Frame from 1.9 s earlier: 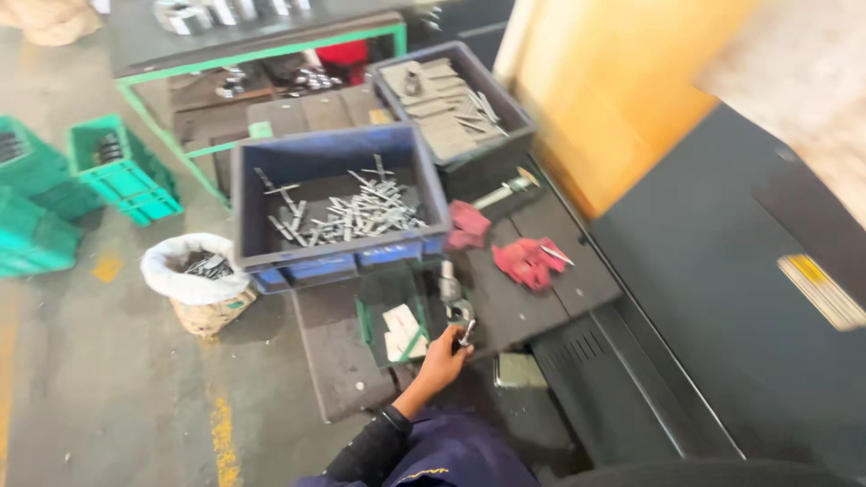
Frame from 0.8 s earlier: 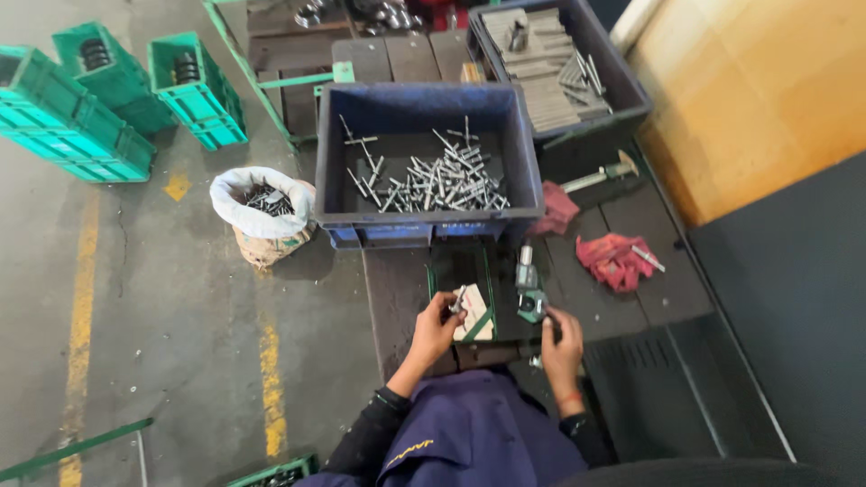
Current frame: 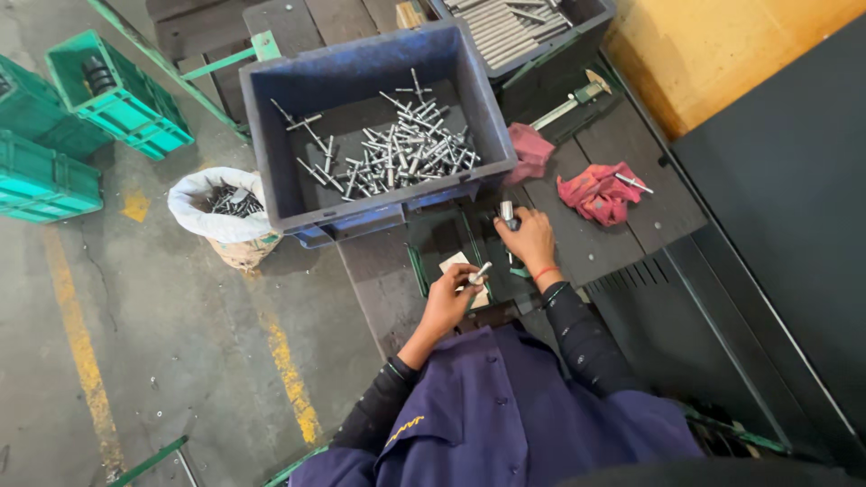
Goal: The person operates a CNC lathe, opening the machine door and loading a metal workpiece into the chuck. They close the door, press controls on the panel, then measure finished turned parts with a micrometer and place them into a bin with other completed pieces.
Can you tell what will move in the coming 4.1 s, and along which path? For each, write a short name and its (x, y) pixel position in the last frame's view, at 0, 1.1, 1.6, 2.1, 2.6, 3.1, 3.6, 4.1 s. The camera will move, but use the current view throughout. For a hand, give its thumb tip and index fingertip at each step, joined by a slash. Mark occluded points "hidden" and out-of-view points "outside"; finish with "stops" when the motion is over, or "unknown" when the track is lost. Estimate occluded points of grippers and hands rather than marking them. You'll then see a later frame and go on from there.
shiny turned metal pin: (479, 273) (502, 289) (501, 294) stops
digital micrometer: (513, 238) (506, 251) (507, 252) (508, 256) (509, 253) stops
left hand: (478, 286)/(476, 270) (491, 292)/(499, 278) stops
right hand: (497, 221)/(514, 217) (517, 223)/(505, 219) (517, 228)/(508, 222) (520, 230)/(513, 225) stops

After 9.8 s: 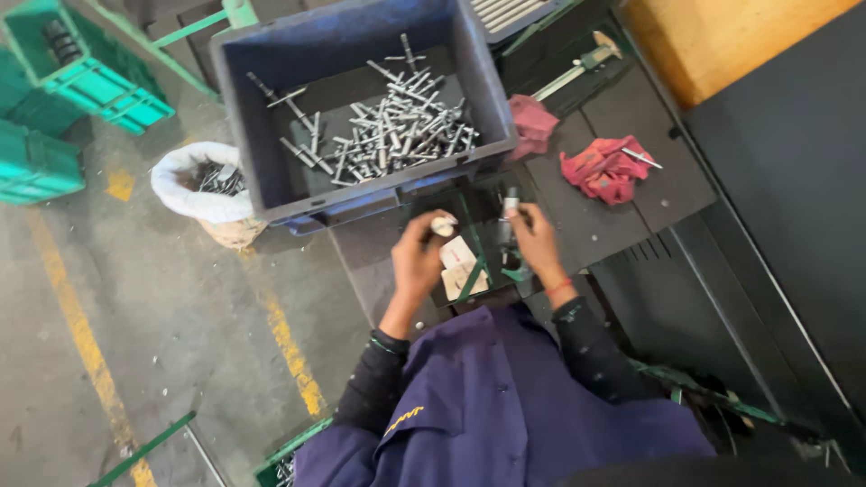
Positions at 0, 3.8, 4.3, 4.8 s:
left hand: (439, 232)/(439, 214) outside outside outside
right hand: (512, 213)/(514, 209) outside outside outside

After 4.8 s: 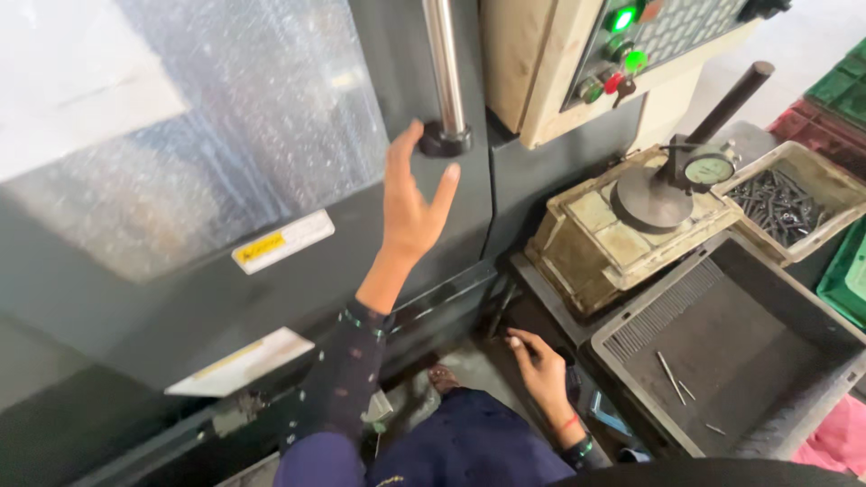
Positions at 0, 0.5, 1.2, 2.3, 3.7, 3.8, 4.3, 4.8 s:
sliding lathe door with window: (244, 176) (244, 176) (244, 176) (244, 176) (116, 181) (86, 195) (13, 223) (13, 223)
dark metal rod blank: hidden hidden (275, 481) (462, 366) (487, 157) (482, 149) (491, 171) (523, 227)
left hand: (451, 169)/(416, 129) (402, 256)/(383, 230) outside (389, 276)/(391, 263) (227, 210)/(233, 234) (159, 244)/(145, 254) (128, 272)/(74, 319) (262, 102)/(249, 91)
right hand: (515, 342)/(513, 330) (405, 335)/(397, 325) (273, 484)/(264, 481) (458, 359)/(453, 342) (480, 156)/(490, 143) (470, 145)/(480, 133) (484, 175)/(493, 155) (530, 214)/(512, 215)

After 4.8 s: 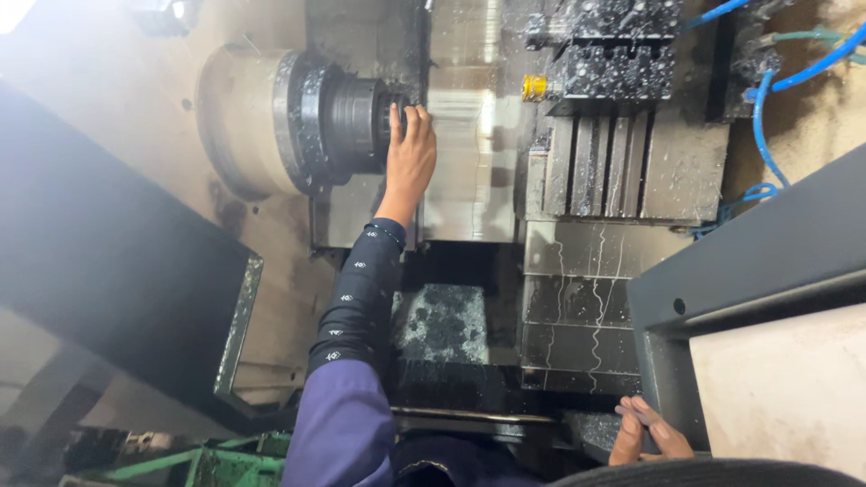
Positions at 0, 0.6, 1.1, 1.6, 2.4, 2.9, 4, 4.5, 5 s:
sliding lathe door with window: (95, 271) (95, 271) (95, 271) (50, 270) (34, 263) (35, 269) (301, 311) (403, 307) (366, 220)
dark metal rod blank: (641, 427) (643, 419) (618, 411) (463, 147) (437, 135) (433, 130) hidden hidden hidden
machined hollow metal pin: (414, 119) (499, 154) (394, 255) hidden hidden hidden hidden (566, 461) (510, 463)
left hand: (426, 142)/(419, 125) (490, 139)/(493, 139) (383, 244)/(383, 239) outside outside (14, 403)/(2, 411) (392, 380)/(329, 386) (638, 451)/(568, 437) (569, 450)/(522, 429)
right hand: (661, 423)/(636, 399) (628, 410)/(664, 410) (606, 394)/(632, 397) (449, 149)/(461, 135) (439, 145)/(438, 128) (441, 152)/(436, 123) outside outside (466, 467)/(457, 448)

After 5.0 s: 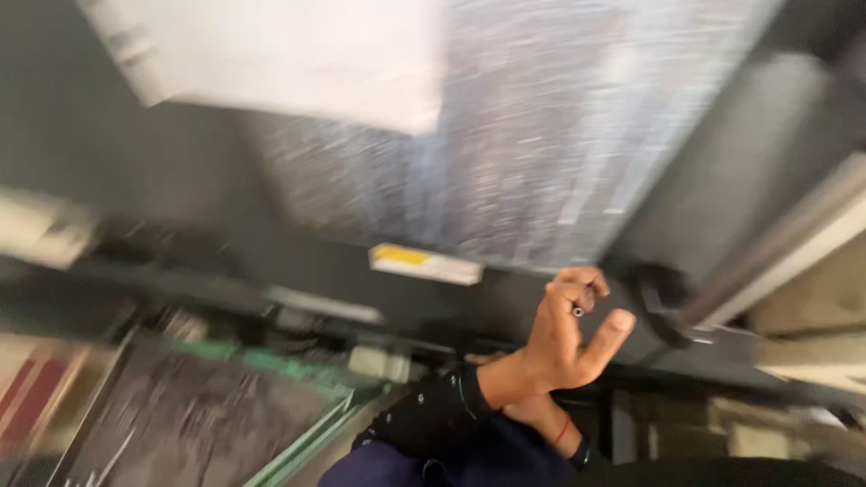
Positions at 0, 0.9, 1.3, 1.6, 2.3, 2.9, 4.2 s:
machined hollow metal pin: (578, 313) outside outside outside outside outside outside
air blow gun with hose: hidden outside (118, 472) outside outside outside hidden
left hand: (624, 319)/(583, 299) outside outside outside outside outside outside
right hand: (491, 380)/(484, 362) outside/(119, 469) outside/(129, 438) outside outside outside unknown

